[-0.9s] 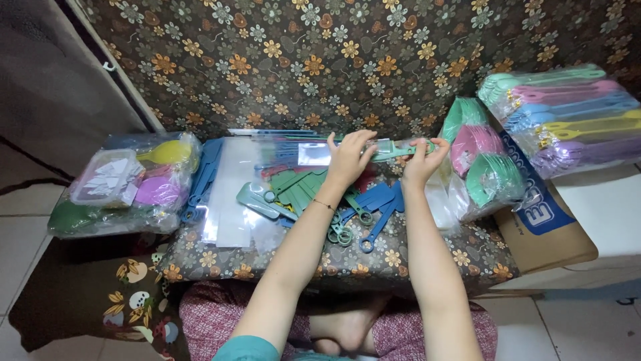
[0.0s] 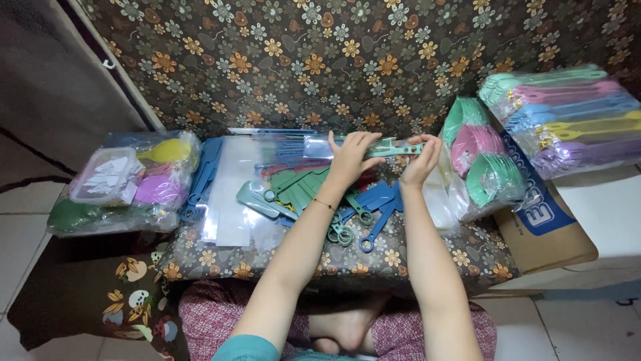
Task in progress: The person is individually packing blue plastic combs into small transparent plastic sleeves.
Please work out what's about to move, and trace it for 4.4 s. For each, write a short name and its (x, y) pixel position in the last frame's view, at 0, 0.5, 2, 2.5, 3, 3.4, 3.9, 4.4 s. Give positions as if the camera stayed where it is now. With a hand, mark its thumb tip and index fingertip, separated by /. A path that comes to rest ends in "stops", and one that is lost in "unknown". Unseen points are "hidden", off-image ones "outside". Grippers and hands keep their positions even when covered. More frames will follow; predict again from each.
green comb in clear plastic sleeve: (386, 149) (385, 147) (380, 147) (378, 146) (376, 138) (380, 139) (363, 134) (372, 127)
left hand: (383, 159)/(381, 133) (381, 156)/(379, 132) (381, 162)/(381, 127) (365, 157)/(377, 137) (364, 146)/(375, 131) (372, 145)/(381, 136) (358, 129)/(361, 119) (364, 145)/(379, 120)
right hand: (436, 141)/(426, 138) (437, 140)/(425, 138) (405, 137)/(400, 145) (410, 139)/(395, 143) (412, 141)/(421, 125) (397, 141)/(396, 141) (382, 146)/(382, 148) (396, 141)/(392, 140)

